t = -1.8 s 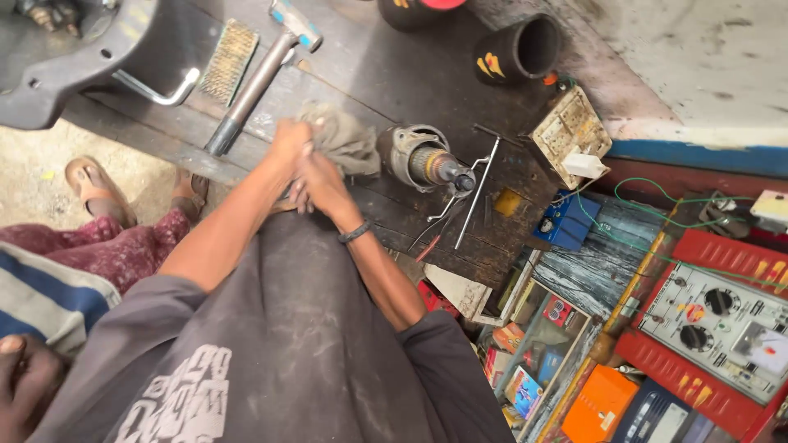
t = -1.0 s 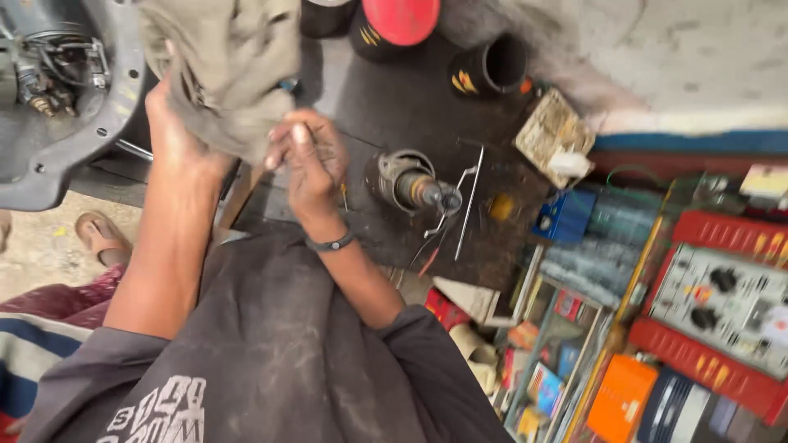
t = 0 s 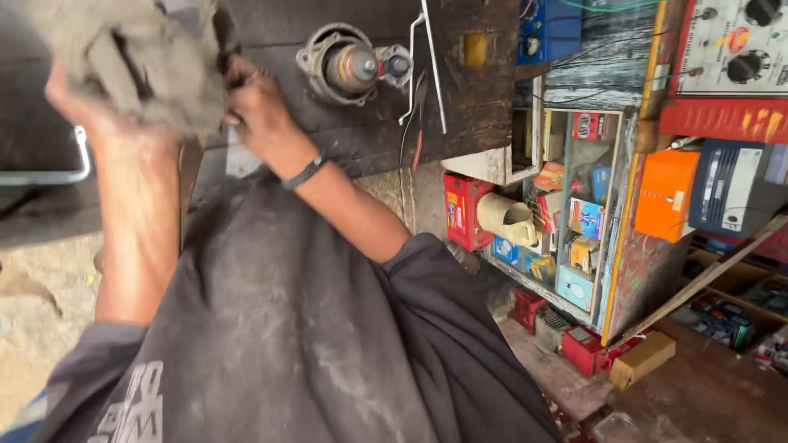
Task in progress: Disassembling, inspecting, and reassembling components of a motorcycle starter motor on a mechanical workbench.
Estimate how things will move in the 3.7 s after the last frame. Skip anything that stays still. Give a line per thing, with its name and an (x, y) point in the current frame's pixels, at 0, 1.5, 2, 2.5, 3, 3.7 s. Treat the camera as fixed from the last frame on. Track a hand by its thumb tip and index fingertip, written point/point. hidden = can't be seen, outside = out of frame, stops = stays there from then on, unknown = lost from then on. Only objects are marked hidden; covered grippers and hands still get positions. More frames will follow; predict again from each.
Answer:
grey cloth rag: (135, 62) (150, 36) (215, 53) stops
left hand: (68, 35)/(110, 13) (90, 22)/(83, 33) (171, 125)/(144, 96) unknown
right hand: (224, 104)/(230, 94) (220, 160)/(180, 143) (225, 121)/(199, 98) (212, 155)/(197, 142) (246, 150)/(250, 121) (97, 179)/(77, 158)

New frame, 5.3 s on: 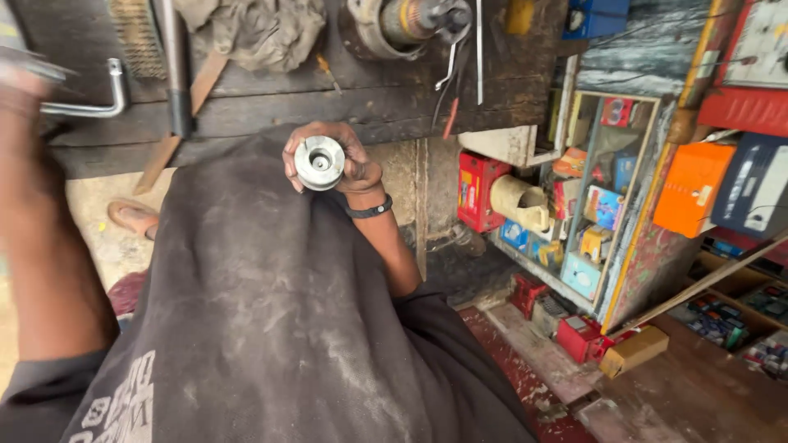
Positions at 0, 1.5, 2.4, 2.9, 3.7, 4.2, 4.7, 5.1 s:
starter motor housing with armature: (400, 22) (451, 9) (457, 1) outside (472, 0) outside outside outside
cylindrical metal starter solenoid: (320, 162) (540, 102) (547, 80) (605, 50) outside outside outside outside
right hand: (355, 170)/(294, 151) (563, 110)/(523, 91) (561, 97)/(548, 57) (581, 68)/(625, 24) (595, 30)/outside (588, 21)/outside (570, 8)/outside (565, 14)/outside

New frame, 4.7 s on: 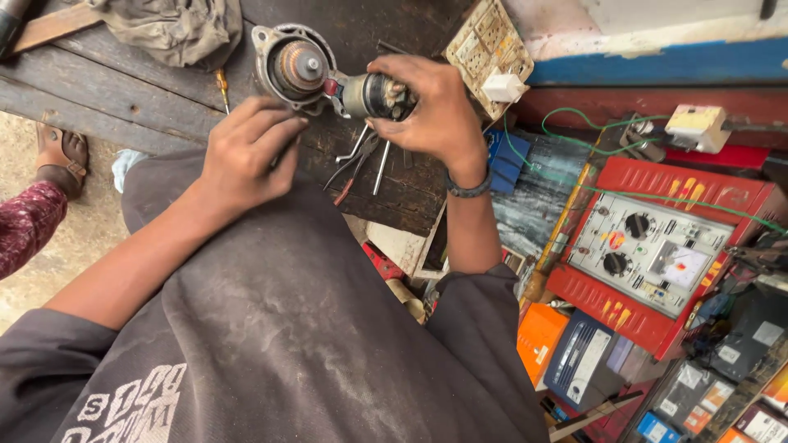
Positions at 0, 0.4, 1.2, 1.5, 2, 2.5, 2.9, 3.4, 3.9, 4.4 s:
starter motor housing with armature: (297, 66) (297, 66) (297, 66) (297, 66) (300, 80) (296, 81) (294, 80) (297, 77) (294, 82) (295, 89)
cylindrical metal starter solenoid: (376, 97) (365, 100) (354, 109) (360, 105) (366, 111) (362, 101) (360, 107) (363, 108) (370, 117) (426, 116)
left hand: (295, 143)/(304, 124) (300, 147)/(299, 132) (323, 147)/(332, 128) (325, 156)/(331, 139) (323, 123)/(312, 61) (325, 118)/(302, 62) (318, 107)/(302, 60) (319, 104)/(303, 62) (319, 110)/(304, 62) (317, 121)/(302, 69)
right hand: (375, 125)/(374, 71) (367, 128)/(360, 72) (354, 136)/(346, 80) (359, 129)/(351, 77) (352, 135)/(371, 81) (339, 126)/(369, 66) (335, 144)/(366, 74) (334, 141)/(373, 79) (351, 153)/(380, 87) (434, 148)/(444, 91)

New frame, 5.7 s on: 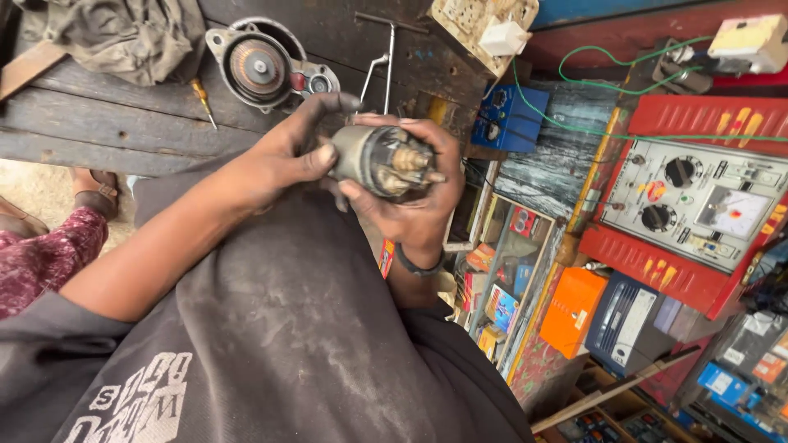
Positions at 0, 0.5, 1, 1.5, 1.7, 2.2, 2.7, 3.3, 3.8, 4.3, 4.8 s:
starter motor housing with armature: (260, 66) (260, 66) (260, 66) (260, 66) (260, 66) (260, 66) (260, 66) (254, 68) (254, 68) (251, 68) (240, 61)
cylindrical metal starter solenoid: (379, 161) (363, 81) (341, 73) (339, 76) (339, 79) (323, 82) (327, 87) (318, 84) (318, 85) (318, 88) (371, 138)
small steel coil spring: (319, 85) (319, 85) (316, 85) (312, 85) (315, 80) hidden hidden hidden hidden hidden (276, 73)
left hand: (329, 155)/(354, 106) (310, 159)/(282, 65) (313, 162)/(295, 62) (307, 165)/(289, 63) (305, 164)/(290, 61) (304, 165)/(293, 79) (258, 117)/(179, 28) (266, 112)/(217, 34) (271, 108)/(208, 24) (268, 110)/(200, 22) (325, 182)/(305, 91)
right hand: (344, 184)/(408, 119) (334, 116)/(381, 35) (324, 120)/(358, 32) (320, 118)/(353, 37) (318, 121)/(352, 40) (300, 119)/(330, 46) (307, 124)/(339, 53) (299, 122)/(330, 50) (300, 122)/(330, 53) (299, 126)/(330, 55) (337, 160)/(420, 106)

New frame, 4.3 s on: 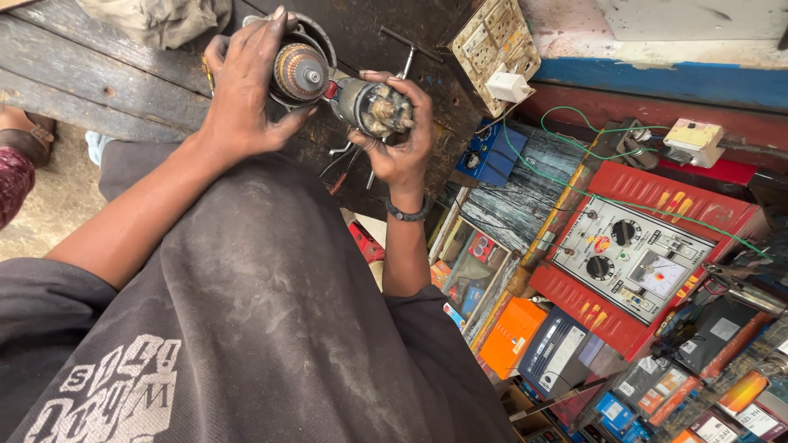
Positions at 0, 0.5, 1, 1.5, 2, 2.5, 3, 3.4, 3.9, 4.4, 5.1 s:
cylindrical metal starter solenoid: (373, 107) (424, 170) (428, 203) (412, 167) (386, 150) (381, 132) (377, 130) (416, 98) (419, 96) (421, 104) (431, 111)
small steel coil spring: hidden (340, 86) (340, 86) (340, 86) (340, 86) (340, 86) (340, 86) (340, 86) (346, 89) (351, 96) (340, 141)
left hand: (307, 111)/(271, 17) (362, 198)/(384, 118) (376, 202)/(382, 54) (350, 164)/(330, 51) (346, 176)/(311, 46) (337, 164)/(304, 48) (335, 153)/(304, 49) (318, 128)/(282, 46) (335, 149)/(334, 80) (335, 140)/(347, 109) (334, 129)/(338, 110)
right hand: (346, 138)/(391, 80) (393, 185)/(470, 149) (400, 227)/(472, 158) (374, 203)/(448, 132) (354, 184)/(417, 111) (338, 167)/(428, 89) (340, 168)/(415, 88) (392, 136)/(432, 59) (396, 135)/(435, 57) (399, 142)/(437, 67) (433, 151)/(449, 73)

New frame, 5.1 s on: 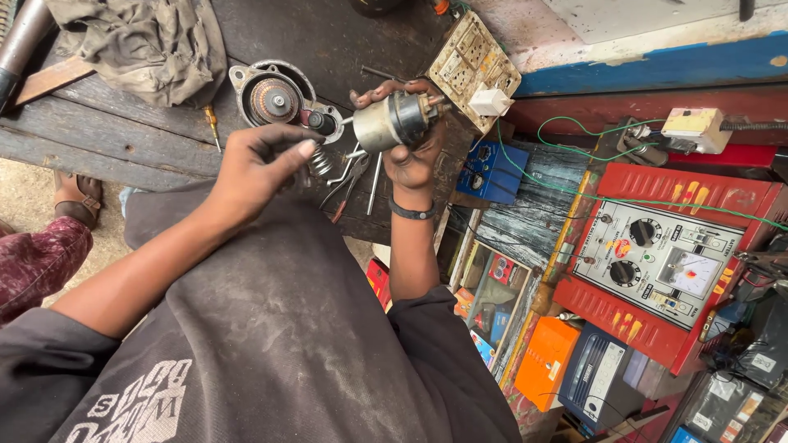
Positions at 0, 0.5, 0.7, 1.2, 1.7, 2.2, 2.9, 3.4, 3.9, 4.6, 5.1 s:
cylindrical metal starter solenoid: (393, 122) (390, 123) (388, 128) (379, 133) (371, 137) (380, 139) (398, 117) (364, 124) (351, 131) (346, 125) (340, 128)
small steel coil spring: (320, 161) (303, 166) (316, 148) (348, 150) (346, 160) (340, 163) hidden hidden hidden hidden hidden
left hand: (312, 150)/(316, 134) (323, 166)/(320, 155) (324, 167)/(314, 137) (329, 175)/(337, 151) (338, 174)/(345, 146) (324, 178)/(325, 160) (329, 197)/(324, 119) (320, 189)/(316, 120) (305, 173)/(304, 117) (299, 159)/(297, 126) (298, 157)/(300, 133)
right hand: (397, 156)/(405, 87) (410, 153)/(397, 90) (410, 158)/(396, 95) (414, 157)/(385, 100) (411, 162)/(372, 111) (418, 161)/(385, 111) (410, 143)/(411, 95) (358, 152)/(379, 96) (328, 160)/(368, 106) (328, 151)/(361, 95) (315, 154)/(346, 101)

